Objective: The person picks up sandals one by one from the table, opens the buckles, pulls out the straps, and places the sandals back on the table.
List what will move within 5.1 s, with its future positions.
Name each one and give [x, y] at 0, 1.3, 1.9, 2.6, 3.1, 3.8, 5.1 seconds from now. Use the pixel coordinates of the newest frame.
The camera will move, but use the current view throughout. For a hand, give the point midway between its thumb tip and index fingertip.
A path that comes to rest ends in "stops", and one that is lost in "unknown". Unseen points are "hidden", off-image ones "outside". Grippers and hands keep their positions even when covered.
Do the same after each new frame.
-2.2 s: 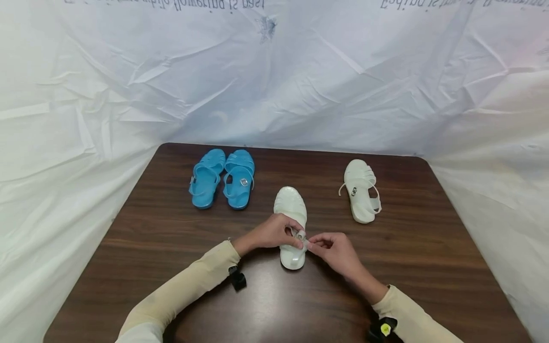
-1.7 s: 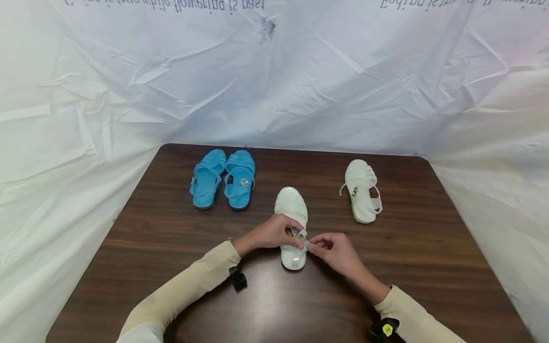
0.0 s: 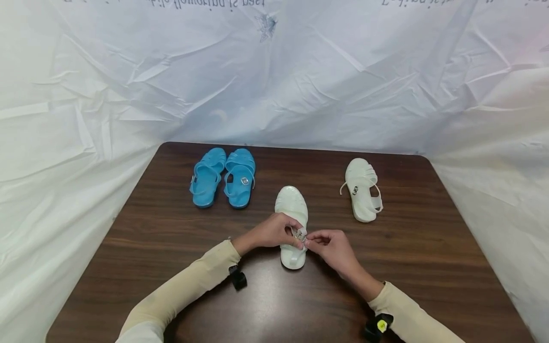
left hand: [306, 245] [306, 244] [307, 245] [307, 246] [305, 246] [307, 237] [298, 229]
right hand: [307, 244] [309, 251] [309, 246] [307, 237] [306, 230] [328, 251] [299, 240]

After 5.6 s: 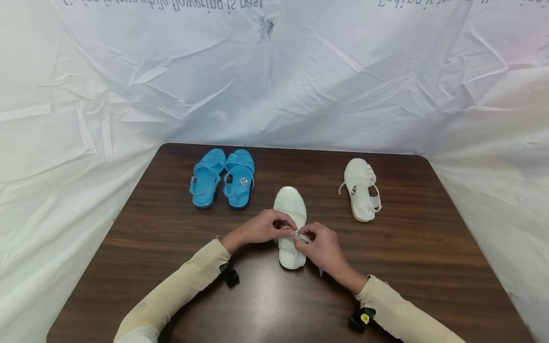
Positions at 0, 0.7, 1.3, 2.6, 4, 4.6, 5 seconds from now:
left hand: [298, 235] [293, 235] [301, 234] [298, 236] [299, 223] [301, 239] [300, 241]

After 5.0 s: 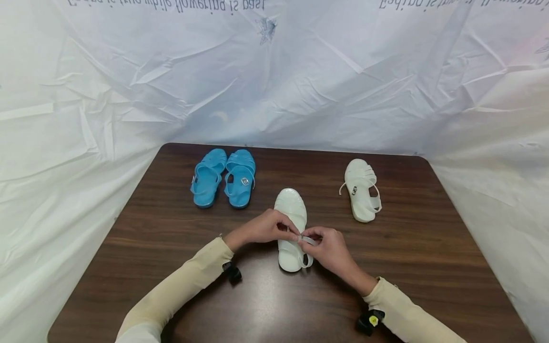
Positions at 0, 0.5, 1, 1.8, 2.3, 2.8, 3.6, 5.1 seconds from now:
left hand: [301, 240] [298, 242] [294, 238] [306, 234] [301, 242] [298, 243] [290, 236] [287, 232]

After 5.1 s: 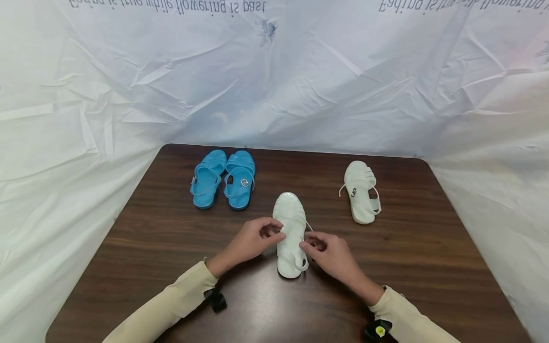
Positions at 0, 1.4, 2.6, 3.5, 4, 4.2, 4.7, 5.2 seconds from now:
white sandal: [290, 234] [298, 230] [352, 183] [395, 178] [400, 187] [398, 190] [394, 192] [395, 193]
left hand: [286, 234] [295, 242] [351, 194] [367, 184] [362, 197] [361, 199] stops
right hand: [304, 242] [307, 237] [369, 188] [419, 182] [422, 190] [419, 191] [413, 196] [413, 197]

